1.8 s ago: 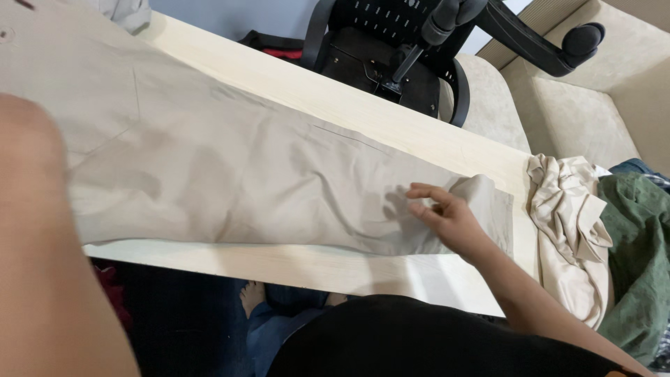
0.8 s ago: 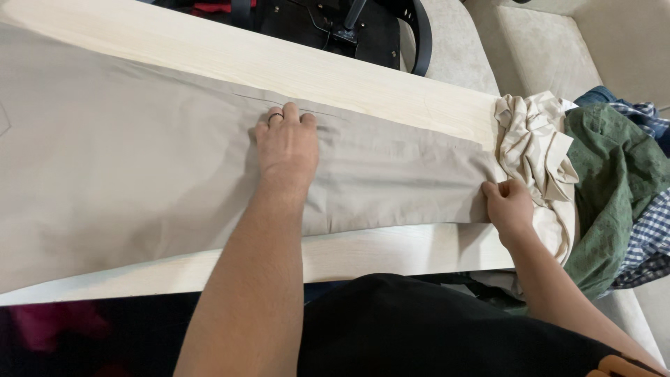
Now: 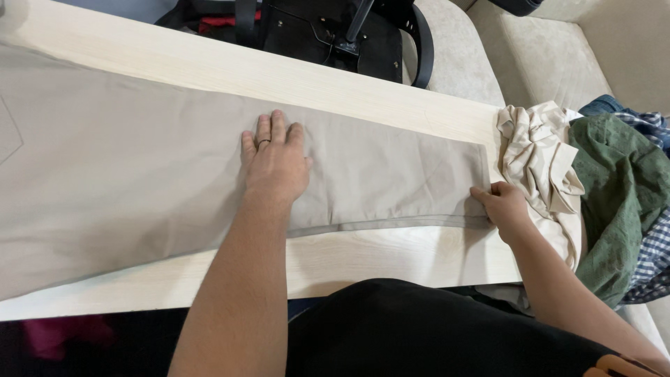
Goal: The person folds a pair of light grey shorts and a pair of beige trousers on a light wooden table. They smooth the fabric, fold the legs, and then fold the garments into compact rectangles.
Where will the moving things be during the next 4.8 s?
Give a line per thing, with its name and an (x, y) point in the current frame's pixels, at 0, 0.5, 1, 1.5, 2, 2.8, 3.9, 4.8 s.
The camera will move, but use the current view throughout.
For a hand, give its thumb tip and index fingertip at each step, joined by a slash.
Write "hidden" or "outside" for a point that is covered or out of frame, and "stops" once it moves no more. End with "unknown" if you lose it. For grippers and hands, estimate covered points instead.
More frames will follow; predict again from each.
beige trousers: (162, 171) (162, 174) (175, 155) (179, 135) (187, 134) (188, 134) (188, 148) (188, 148)
left hand: (308, 156)/(296, 124) (327, 190)/(312, 148) (323, 195)/(327, 183) (327, 178)/(336, 169) (328, 183)/(336, 168) (127, 220)/(118, 197) (322, 165)/(326, 139) (338, 175)/(322, 151)
right hand: (473, 188)/(482, 192) (475, 204)/(483, 208) (494, 170)/(497, 175) (448, 169)/(445, 182) (459, 156)/(451, 159) (494, 176)/(488, 174) (360, 174)/(367, 142) (415, 163)/(426, 139)

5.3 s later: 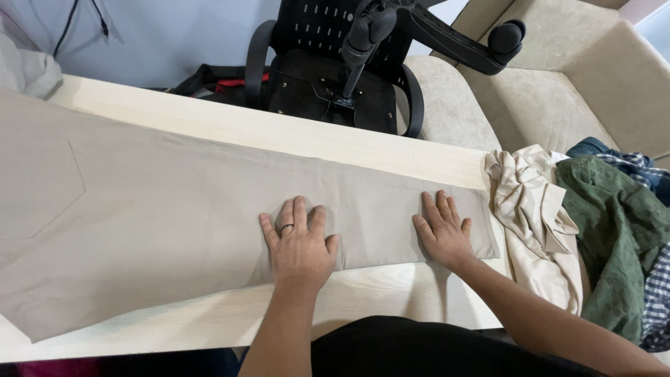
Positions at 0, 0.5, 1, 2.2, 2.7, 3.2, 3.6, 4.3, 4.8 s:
left hand: (337, 234)/(319, 208) (355, 226)/(339, 197) (339, 230)/(326, 204) (325, 219)/(306, 193) (315, 219)/(294, 195) (226, 220)/(198, 200) (173, 236)/(133, 222) (157, 246)/(127, 226) (63, 268)/(28, 248)
right hand: (415, 218)/(426, 192) (376, 232)/(381, 201) (449, 218)/(462, 198) (444, 204)/(457, 182) (387, 228)/(398, 199) (398, 220)/(411, 192) (404, 218)/(417, 192) (283, 283)/(281, 225) (293, 274)/(289, 222)

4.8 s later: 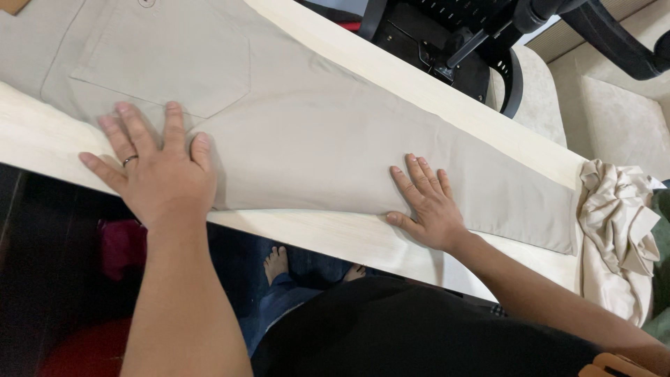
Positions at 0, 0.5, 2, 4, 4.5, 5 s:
beige trousers: (309, 134) (309, 134) (309, 155) (391, 20) (328, 127) (332, 120)
left hand: (205, 136)/(175, 108) (179, 117)/(153, 98) (248, 70)/(252, 38) outside (175, 135)/(145, 107) (140, 73)/(116, 71)
right hand: (386, 218)/(393, 169) (373, 203)/(364, 192) (475, 161)/(482, 143) (608, 170)/(608, 149) (529, 220)/(519, 199) (440, 186)/(436, 168)

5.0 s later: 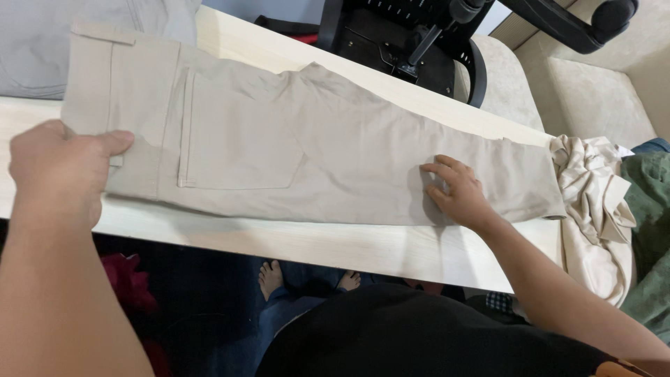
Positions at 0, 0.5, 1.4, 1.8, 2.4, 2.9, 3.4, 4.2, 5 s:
beige trousers: (319, 147) (319, 155) (326, 172) (309, 161) (309, 161) (309, 161) (301, 163) (204, 165) (193, 167)
left hand: (131, 133)/(107, 134) (69, 89)/(41, 116) unknown
right hand: (431, 189)/(424, 172) (441, 169)/(438, 168) (448, 170)/(447, 169) (416, 157)/(410, 145) (337, 154)/(343, 120) (409, 160)/(419, 136) (420, 180)/(429, 154) (356, 204)/(356, 171) (470, 175)/(488, 173)

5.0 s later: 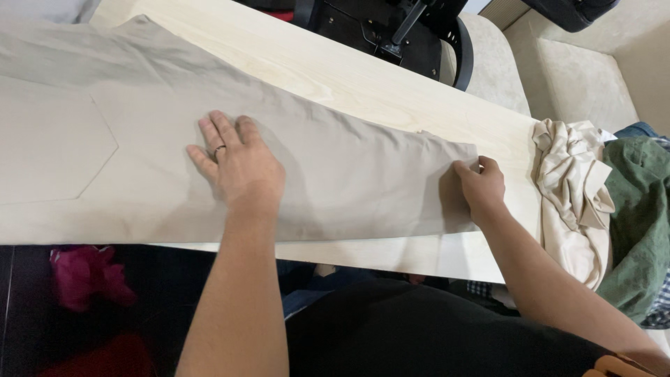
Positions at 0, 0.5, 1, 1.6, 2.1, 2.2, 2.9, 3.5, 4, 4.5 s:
beige trousers: (167, 147) (213, 155) (218, 151) (212, 149) (210, 138) (210, 138) (210, 138) (209, 140) (215, 148) (212, 158)
left hand: (266, 149)/(247, 118) (441, 159)/(422, 159) (428, 134)/(422, 134) (422, 170)/(413, 150) (384, 169)/(365, 140) (377, 166)/(355, 138) (398, 168)/(381, 141) (383, 156)/(366, 129) (398, 168)/(385, 139) (451, 196)/(441, 162)
right hand: (458, 164)/(477, 162) (448, 163)/(433, 158) (467, 155)/(438, 156) (487, 172)/(491, 161) (456, 183)/(463, 157) (474, 182)/(482, 158) (458, 179)/(470, 153) (503, 191)/(510, 198) (527, 185)/(535, 189) (466, 195)/(486, 166)

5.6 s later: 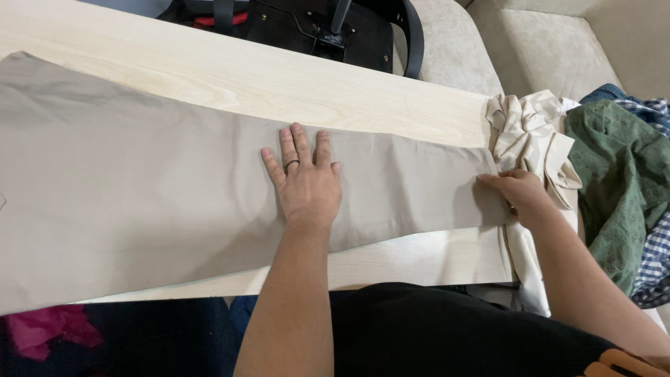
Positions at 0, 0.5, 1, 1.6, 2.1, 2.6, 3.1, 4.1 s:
left hand: (338, 164)/(320, 133) (345, 177)/(348, 155) (327, 108)/(359, 123) (282, 165)/(278, 133) (278, 162)/(260, 120) (331, 181)/(314, 150) (320, 181)/(308, 151) (319, 175)/(307, 144)
right hand: (485, 179)/(496, 181) (541, 131)/(534, 130) (405, 124)/(388, 120) (346, 188)/(364, 147) (337, 191)/(349, 154) (326, 188)/(325, 155) (356, 162)/(368, 134) (354, 163)/(373, 131)

